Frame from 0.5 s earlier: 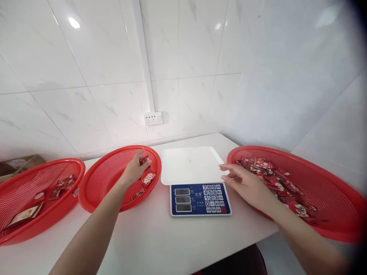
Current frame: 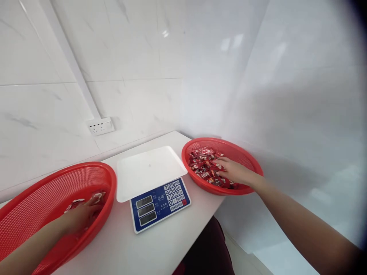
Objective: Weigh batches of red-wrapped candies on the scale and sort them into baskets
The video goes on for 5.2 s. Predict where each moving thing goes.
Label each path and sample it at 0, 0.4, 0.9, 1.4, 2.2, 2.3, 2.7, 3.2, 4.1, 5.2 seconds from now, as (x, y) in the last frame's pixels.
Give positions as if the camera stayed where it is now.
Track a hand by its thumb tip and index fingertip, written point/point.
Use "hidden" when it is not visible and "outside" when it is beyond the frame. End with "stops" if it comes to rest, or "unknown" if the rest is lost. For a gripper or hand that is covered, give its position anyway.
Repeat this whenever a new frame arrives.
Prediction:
pair of red-wrapped candies: hidden hidden hidden hidden (150, 174) (142, 177) (144, 170) stops
dark red wrapped candy: hidden hidden hidden hidden hidden hidden (126, 195) (105, 192) (123, 196) (131, 187)
red-wrapped candy: hidden hidden hidden hidden (146, 195) (139, 200) (112, 193) (86, 194) (102, 196) (125, 193)
right hand: (217, 172)/(212, 162) (211, 184)/(198, 172) (207, 168)/(201, 165) (198, 177)/(193, 172) (145, 176)/(151, 170) (137, 181)/(141, 176) (138, 171)/(141, 167) (150, 172)/(150, 165) (138, 189)/(137, 186) (159, 177)/(159, 175)

